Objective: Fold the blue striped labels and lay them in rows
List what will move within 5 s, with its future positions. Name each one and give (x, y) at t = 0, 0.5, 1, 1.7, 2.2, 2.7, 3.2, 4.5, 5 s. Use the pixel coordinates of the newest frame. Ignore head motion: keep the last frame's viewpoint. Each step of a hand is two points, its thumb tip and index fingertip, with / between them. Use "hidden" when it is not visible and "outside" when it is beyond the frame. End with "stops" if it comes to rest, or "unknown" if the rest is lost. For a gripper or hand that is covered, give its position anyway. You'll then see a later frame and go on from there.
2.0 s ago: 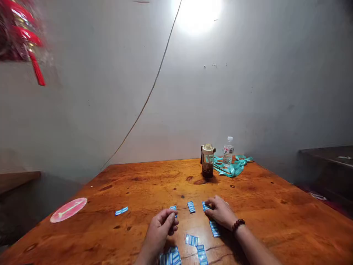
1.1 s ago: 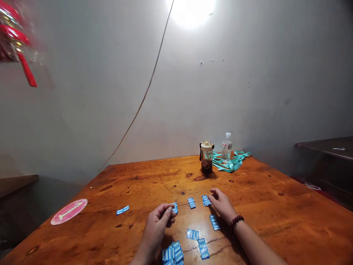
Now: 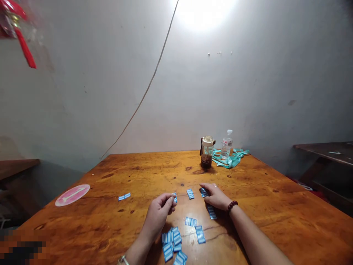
left hand: (174, 196)/(177, 196) (175, 196)/(178, 196) (177, 197)/(178, 198) (172, 195)/(175, 195) (172, 195)/(174, 195) (170, 195)/(166, 204) (178, 202)/(168, 211) outside/(206, 253) unknown
right hand: (209, 197)/(200, 184) (206, 193)/(201, 183) (204, 189)/(206, 183) (195, 197)/(190, 191) (194, 197)/(190, 193) (193, 222)/(190, 216) (193, 221)/(191, 219) (185, 260)/(168, 222) (184, 245)/(171, 225)

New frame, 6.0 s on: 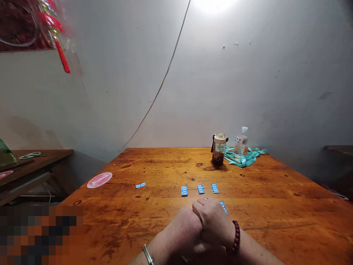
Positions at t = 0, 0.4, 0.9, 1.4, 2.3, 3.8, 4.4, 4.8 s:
stack of blue striped labels: (200, 213) (200, 213) (200, 213) (200, 213) (200, 213) (192, 198) (197, 209) (184, 190)
left hand: (208, 244)/(208, 233) (211, 242)/(208, 235) (213, 240)/(211, 218) (209, 233)/(206, 195) (185, 188)/(186, 182) (193, 197)/(195, 199) (200, 204)/(201, 208) (184, 188)/(186, 191)
right hand: (201, 226)/(199, 219) (199, 224)/(198, 218) (199, 218)/(199, 221) (195, 216)/(196, 228) (211, 216)/(207, 209) (209, 221)/(208, 220) (200, 206)/(203, 206) (194, 214)/(193, 211)

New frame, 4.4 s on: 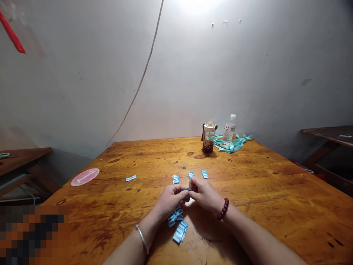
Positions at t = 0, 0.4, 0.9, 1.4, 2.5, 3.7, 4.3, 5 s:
stack of blue striped labels: (187, 195) (174, 179) (175, 180) (182, 190) (170, 176) (184, 186) (173, 179) (173, 179)
left hand: (189, 190)/(190, 193) (174, 177)/(176, 179) (174, 177)/(177, 180) (182, 184)/(183, 188) (170, 175)/(172, 176) (183, 183)/(186, 188) (173, 177)/(174, 179) (172, 178)/(172, 179)
right hand: (190, 192)/(192, 192) (184, 200)/(183, 197) (184, 199)/(182, 204) (185, 188)/(188, 192) (181, 195)/(180, 195) (188, 183)/(190, 189) (183, 196)/(180, 194) (181, 204)/(179, 204)

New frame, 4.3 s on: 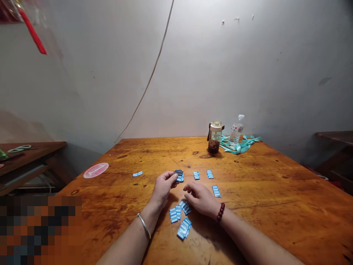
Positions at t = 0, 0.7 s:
right hand: (188, 193)/(185, 191) (185, 201)/(183, 201)

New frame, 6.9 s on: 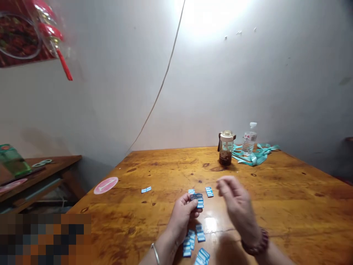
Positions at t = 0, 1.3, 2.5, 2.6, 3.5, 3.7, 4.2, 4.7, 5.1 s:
stack of blue striped labels: (198, 201) (201, 204) (225, 185) (212, 197) (186, 192) (193, 198) (201, 210) (204, 203) (201, 206)
left hand: (198, 200)/(197, 201) (200, 201)/(201, 203) (192, 194)/(202, 197) (196, 198)/(204, 200) (183, 188)/(190, 189) (191, 193)/(197, 196) (199, 203)/(206, 211) (202, 202)/(202, 206) (197, 198)/(203, 206)
right hand: (222, 188)/(218, 189) (206, 199)/(208, 207) (226, 184)/(224, 184) (215, 193)/(213, 195) (221, 191)/(219, 183) (216, 196)/(211, 187) (206, 206)/(199, 208) (208, 200)/(207, 205) (207, 203)/(204, 207)

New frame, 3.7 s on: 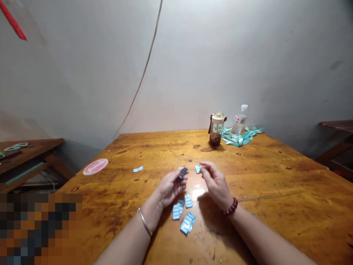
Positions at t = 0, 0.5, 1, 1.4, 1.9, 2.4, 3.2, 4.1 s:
stack of blue striped labels: (183, 173) (189, 183) (192, 177) (189, 180) (190, 181) (178, 171) (191, 183) (179, 172)
blue striped label: (181, 206) (181, 206) (181, 206) (181, 206) (181, 206) (181, 206) (181, 206) (192, 185)
left hand: (180, 169)/(186, 171) (188, 177)/(193, 183) (190, 176)/(190, 180) (186, 173)/(191, 179) (193, 180)/(195, 183) (178, 168)/(179, 167) (191, 179)/(193, 182) (180, 169)/(182, 171)
right hand: (203, 170)/(200, 163) (193, 179)/(188, 181) (196, 175)/(195, 178) (195, 177)/(192, 180) (195, 177)/(190, 177) (190, 199)/(190, 197) (192, 181)/(195, 184) (193, 183)/(195, 187)

